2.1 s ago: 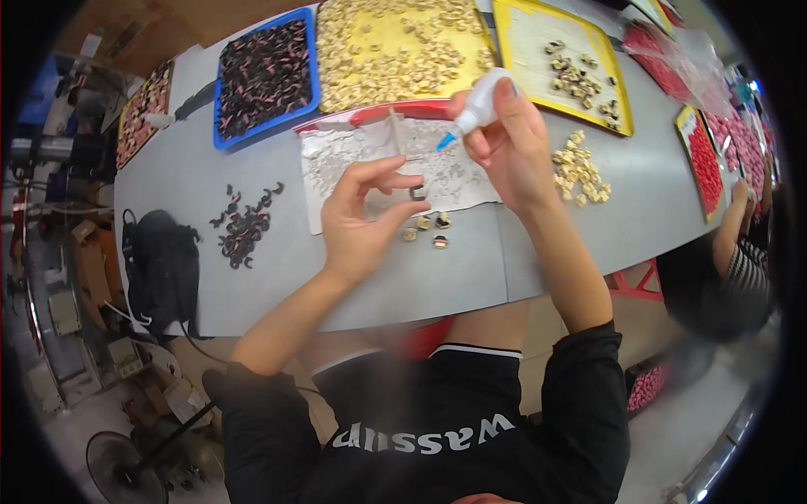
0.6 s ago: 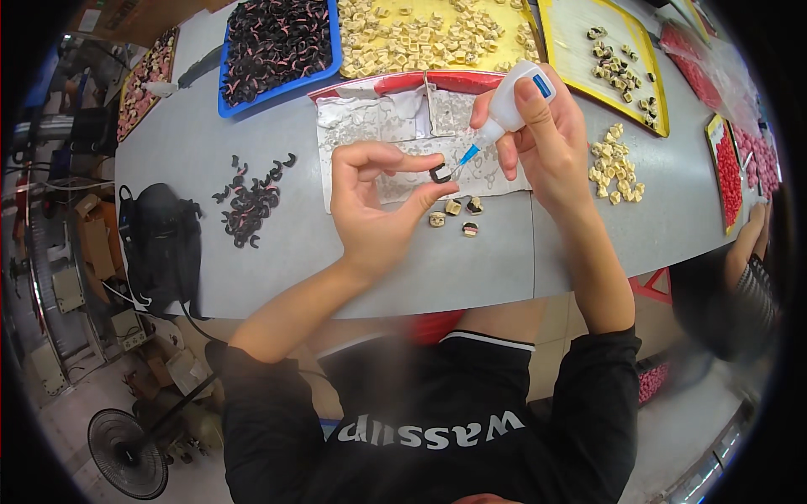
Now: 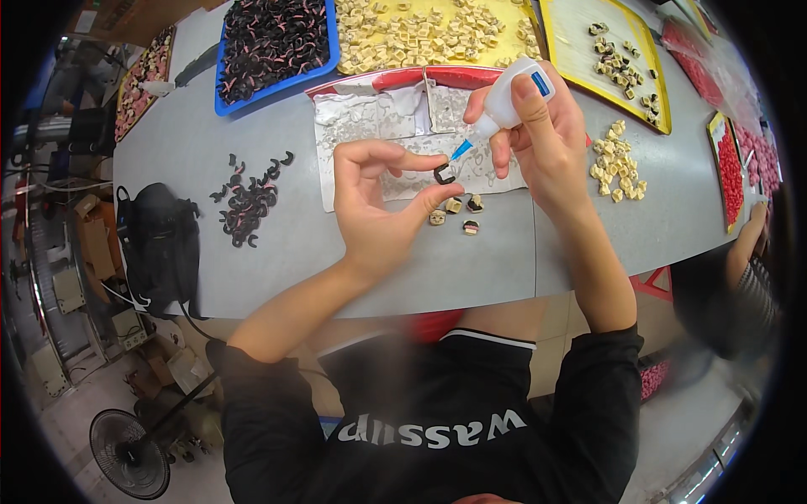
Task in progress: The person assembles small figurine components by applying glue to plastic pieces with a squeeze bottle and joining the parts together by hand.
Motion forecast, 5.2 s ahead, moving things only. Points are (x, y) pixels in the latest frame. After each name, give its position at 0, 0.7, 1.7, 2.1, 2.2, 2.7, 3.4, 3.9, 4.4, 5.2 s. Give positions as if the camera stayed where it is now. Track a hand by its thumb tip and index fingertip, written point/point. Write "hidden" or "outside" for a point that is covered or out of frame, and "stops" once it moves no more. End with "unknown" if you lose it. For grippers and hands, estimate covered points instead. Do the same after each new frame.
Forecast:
white glue bottle with blue nozzle: (513, 97) (523, 87) (505, 155) stops
black curved hair piece: (441, 174) (430, 170) (399, 132) (402, 132) (408, 139) (423, 173) (452, 202) (467, 237) (467, 274) (460, 220)
cream figurine head: hidden hidden (603, 144) (614, 133) (600, 135) (470, 176) (466, 210) (473, 238) (473, 275) (464, 222)
left hand: (450, 193)/(396, 150) (445, 188)/(387, 150) (413, 143)/(367, 124) (417, 141)/(378, 119) (422, 149)/(387, 126) (430, 189)/(403, 145) (457, 222)/(435, 168) (464, 250)/(475, 227) (461, 272)/(475, 268) (456, 231)/(461, 213)
right hand: (527, 75)/(502, 85) (550, 63)/(514, 74) (602, 156)/(608, 148) (614, 139)/(621, 138) (601, 138)/(609, 135) (477, 187)/(477, 165) (476, 219)/(479, 205) (484, 248)/(499, 199) (478, 286)/(500, 225) (478, 232)/(487, 205)

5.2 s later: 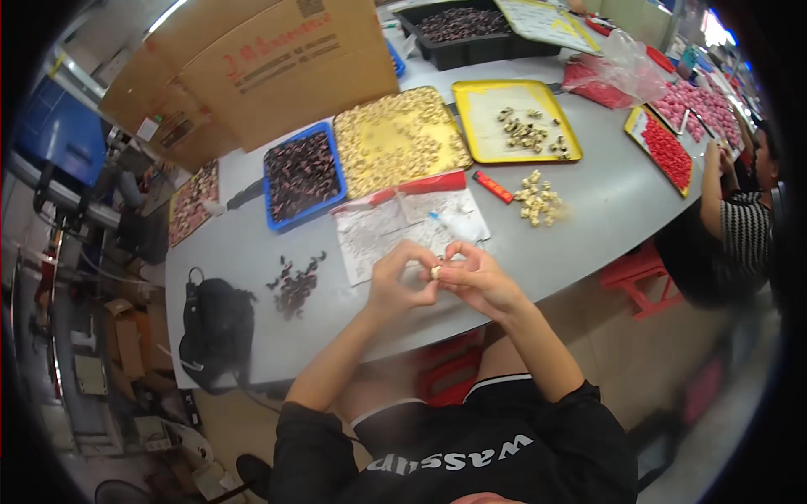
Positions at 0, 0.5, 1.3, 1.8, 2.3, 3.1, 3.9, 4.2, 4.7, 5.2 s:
black curved hair piece: (432, 271) (441, 288) (477, 247) hidden hidden hidden hidden hidden hidden hidden
cream figurine head: (436, 272) (446, 288) (481, 246) hidden hidden hidden hidden hidden hidden hidden
yellow tray with white liner: (516, 121) (516, 121) (516, 121) (516, 121) (516, 121) (518, 124) (587, 27) (595, 22) outside outside
batch of assembled figurine heads: (530, 132) (530, 132) (530, 132) (530, 132) (530, 132) (532, 135) (593, 26) (592, 16) (539, 21) (539, 21)
left hand: (434, 281)/(431, 265) (441, 298)/(438, 282) (431, 272)/(423, 257) (414, 237)/(408, 232) (412, 236)/(408, 231) (398, 242)/(396, 238) (397, 246)/(395, 242) (400, 250)/(398, 244) stops
right hand: (444, 273)/(447, 257) (449, 291)/(454, 263) (485, 250)/(472, 238) (421, 272)/(435, 251) (448, 227)/(457, 227) (568, 124)/(577, 133) (635, 38)/(636, 41) (621, 6)/(621, 15) outside outside

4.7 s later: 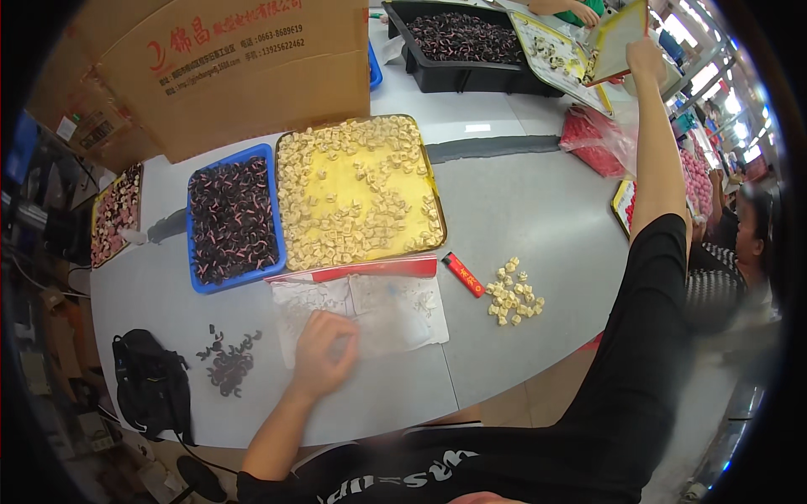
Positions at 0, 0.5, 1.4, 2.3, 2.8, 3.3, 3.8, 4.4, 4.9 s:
white glue bottle with blue nozzle: (409, 326) (409, 326) (409, 326) (409, 326) (404, 315) (439, 300) (434, 304) (426, 309) (430, 285)
yellow tray with white liner: (618, 42) (592, 30) (484, 157) (494, 175) stops
left hand: (353, 340)/(352, 335) (350, 340)/(349, 335) (351, 333)/(347, 331) (236, 353)/(223, 337) (224, 345)/(221, 347) (344, 329)/(329, 326) (345, 329)/(340, 322) (346, 334)/(339, 324) (334, 323)/(336, 314)
right hand: (634, 43)/(641, 46) (612, 42)/(617, 37) (549, 175)/(548, 181) (416, 321)/(428, 300) (398, 313)/(415, 295) (426, 291)/(439, 276) (420, 297)/(434, 280) (415, 301)/(427, 287) (431, 274)/(417, 260)

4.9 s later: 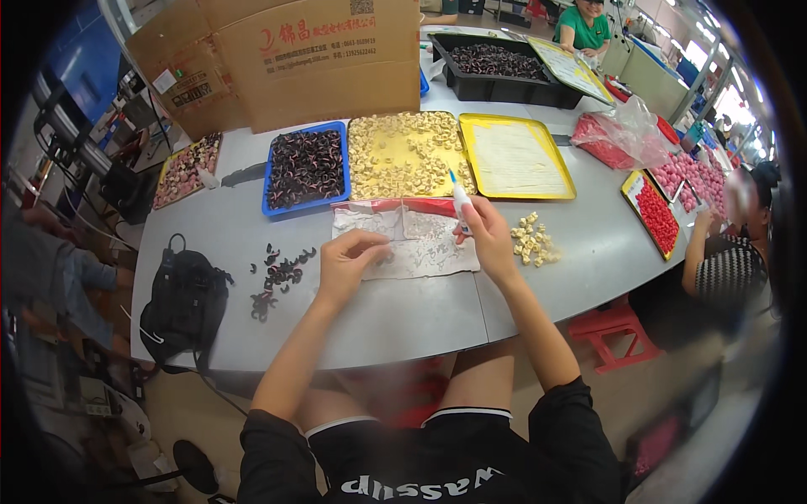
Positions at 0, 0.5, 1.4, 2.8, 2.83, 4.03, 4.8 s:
white glue bottle with blue nozzle: (464, 209) (459, 196) (438, 215) hidden hidden (440, 255) (440, 255)
black curved hair piece: hidden hidden (403, 260) (405, 263) (405, 263) (385, 253) (384, 253)
left hand: (382, 251)/(385, 243) (401, 265)/(404, 255) (404, 269)/(383, 242) (405, 272)/(380, 241) (405, 272)/(380, 241) (388, 259)/(363, 235) (385, 261)/(365, 239)
right hand: (464, 205)/(454, 202) (470, 185)/(452, 186) (447, 198)/(433, 209) unknown

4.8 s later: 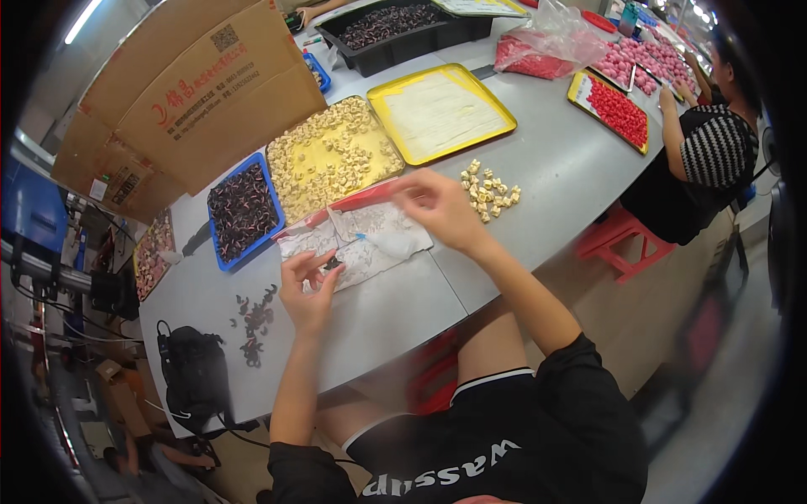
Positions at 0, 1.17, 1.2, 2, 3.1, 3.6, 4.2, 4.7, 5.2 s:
black curved hair piece: (334, 262) (347, 275) (347, 275) (366, 300) (366, 305) (354, 294) (342, 282) hidden hidden
cream figurine head: hidden (355, 271) (356, 271) (371, 299) (371, 305) (359, 292) (346, 278) hidden hidden
left hand: (339, 268)/(311, 257) (351, 276)/(323, 257) (353, 277)/(325, 257) (373, 309)/(359, 292) (372, 310)/(361, 294) (368, 310)/(356, 298) (352, 288)/(340, 273) (366, 300)/(364, 267) (368, 302)/(368, 272)
right hand: (400, 203)/(394, 193) (358, 272)/(361, 251) (359, 272)/(361, 250) (372, 303)/(362, 263) (373, 310)/(364, 269) (364, 305)/(361, 269) (360, 271)/(345, 253) (366, 292)/(341, 288) (367, 291)/(347, 292)

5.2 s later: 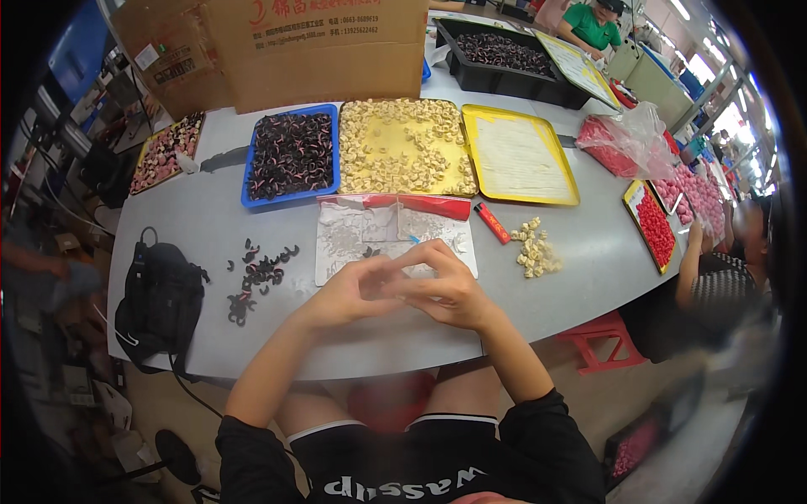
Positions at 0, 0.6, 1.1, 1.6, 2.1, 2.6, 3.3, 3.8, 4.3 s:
black curved hair piece: hidden hidden hidden (403, 289) (410, 280) (429, 246) (420, 245) stops
cream figurine head: hidden hidden (405, 290) (407, 289) (414, 278) (433, 245) (424, 244) stops
left hand: (398, 309)/(406, 278) (401, 306)/(410, 272) (405, 298)/(407, 273) (408, 301)/(405, 277) (402, 288)/(408, 271) (378, 266)/(376, 262) (367, 250)/(341, 249) stops
right hand: (403, 298)/(389, 291) (409, 295)/(393, 287) (414, 284)/(400, 280) (411, 288)/(398, 280) (418, 281)/(403, 266) (422, 257)/(426, 236) (416, 256)/(419, 237) stops

